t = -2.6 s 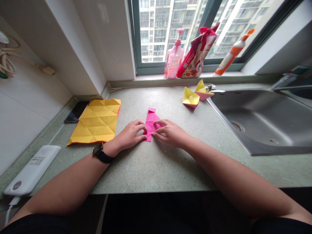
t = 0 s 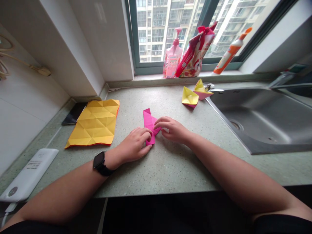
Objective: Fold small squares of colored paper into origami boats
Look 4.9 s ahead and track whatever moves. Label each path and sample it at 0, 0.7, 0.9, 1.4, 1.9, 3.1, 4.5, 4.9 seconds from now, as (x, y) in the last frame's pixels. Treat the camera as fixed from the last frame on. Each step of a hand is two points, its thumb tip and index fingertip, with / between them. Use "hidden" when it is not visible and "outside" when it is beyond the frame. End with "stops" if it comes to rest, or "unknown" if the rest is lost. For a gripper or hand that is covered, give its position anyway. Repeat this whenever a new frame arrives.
left hand: (151, 147)/(153, 142) (148, 139)/(152, 133) (147, 138)/(151, 134) (147, 140)/(151, 143) (137, 142)/(145, 148) (137, 143)/(145, 149) (140, 139)/(150, 138) (135, 133)/(138, 137)
right hand: (163, 131)/(154, 133) (158, 134)/(151, 137) (157, 138)/(150, 141) (157, 138)/(151, 142) (157, 137)/(151, 142) (159, 138)/(151, 141) (162, 129)/(153, 128) (168, 125)/(160, 113)

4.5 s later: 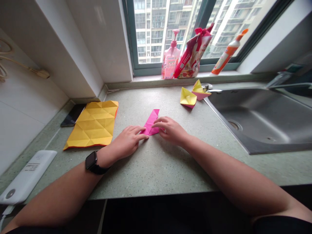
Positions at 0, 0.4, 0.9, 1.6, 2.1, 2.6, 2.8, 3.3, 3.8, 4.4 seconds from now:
pink origami paper: (151, 124) (147, 125) (153, 126) (149, 130) (141, 131) (141, 130) (141, 130) (139, 128) stops
left hand: (139, 139)/(148, 139) (133, 134)/(136, 138) (139, 137)/(145, 135) (144, 139)/(147, 133) (144, 140)/(151, 137) (145, 141)/(150, 139) (145, 140)/(150, 140) (139, 143)/(150, 145) (143, 143)/(155, 141) (143, 143)/(155, 141)
right hand: (160, 129)/(151, 129) (166, 125)/(158, 113) (167, 121)/(161, 113) (160, 125)/(158, 126) (155, 132)/(155, 135) (155, 134)/(156, 135) (155, 133)/(155, 133) (154, 137)/(155, 139) (154, 135)/(155, 136) (155, 134)/(155, 135)

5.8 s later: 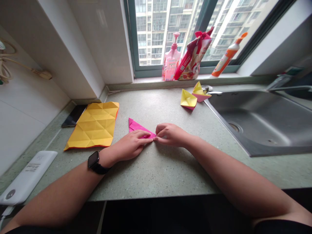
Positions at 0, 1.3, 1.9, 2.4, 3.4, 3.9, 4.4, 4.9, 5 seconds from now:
pink origami paper: (139, 129) (141, 130) (140, 129) (140, 130) (141, 134) (147, 137) (150, 138) stops
left hand: (144, 145)/(156, 142) (144, 144)/(155, 143) (150, 148)/(156, 142) (155, 150)/(158, 140) (139, 131)/(135, 127) (144, 145)/(141, 132) (146, 147)/(145, 133) stops
right hand: (155, 139)/(158, 143) (161, 137)/(165, 141) (158, 134)/(161, 140) (158, 134)/(162, 140) (157, 134)/(160, 140) (157, 128)/(152, 127) (155, 127)/(152, 125) (154, 130)/(152, 123) (154, 131)/(153, 121)

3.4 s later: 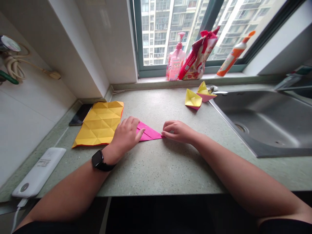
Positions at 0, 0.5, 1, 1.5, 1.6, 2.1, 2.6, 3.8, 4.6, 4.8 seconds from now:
pink origami paper: (146, 133) (151, 136) (155, 137) (155, 136) (155, 136) (155, 133) (154, 130) (153, 123) (153, 131) (155, 130)
left hand: (144, 130)/(140, 126) (149, 144)/(146, 131) (151, 146)/(150, 132) (151, 145)/(151, 131) (151, 145)/(150, 131) (152, 144)/(148, 123) (148, 137)/(150, 125) (153, 135)/(149, 120) (150, 134)/(154, 131) (150, 137)/(160, 135)
right hand: (162, 134)/(165, 139) (162, 127)/(157, 126) (160, 126)/(157, 124) (160, 129)/(157, 123) (159, 130)/(157, 120) (159, 132)/(156, 118) (162, 131)/(154, 119) (161, 127)/(158, 127) (162, 129)/(156, 130) (167, 126)/(156, 128)

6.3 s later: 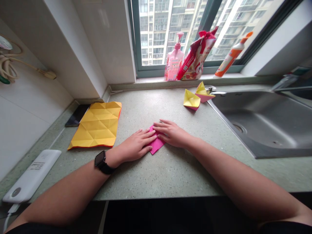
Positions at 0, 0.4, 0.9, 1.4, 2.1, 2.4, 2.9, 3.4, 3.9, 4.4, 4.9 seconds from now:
left hand: (152, 148)/(159, 138) (153, 147)/(155, 133) (153, 148)/(155, 127) (149, 143)/(152, 130) (143, 139)/(147, 134) (149, 142)/(154, 136) (151, 144)/(154, 142) (150, 140)/(153, 140) (147, 136)/(150, 136) stops
right hand: (157, 136)/(150, 131) (156, 136)/(150, 131) (157, 136)/(152, 125) (159, 135)/(155, 129) (162, 134)/(161, 135) (159, 136)/(156, 134) (158, 135)/(154, 130) (154, 141)/(148, 137) (157, 136)/(151, 138) (159, 132)/(152, 134) (157, 136)/(151, 137)

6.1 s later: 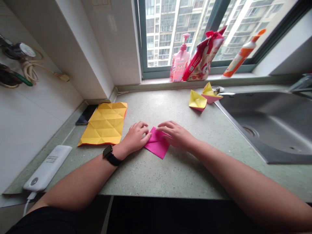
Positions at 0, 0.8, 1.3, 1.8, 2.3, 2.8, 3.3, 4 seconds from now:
left hand: (150, 134)/(148, 137) (152, 143)/(161, 143) (152, 144)/(161, 143) (156, 146)/(158, 146) (153, 144)/(153, 148) (153, 145)/(155, 146) (154, 146)/(155, 147) (148, 143)/(146, 148)
right hand: (162, 135)/(155, 133) (162, 136)/(158, 129) (161, 138)/(159, 129) (162, 139)/(159, 129) stops

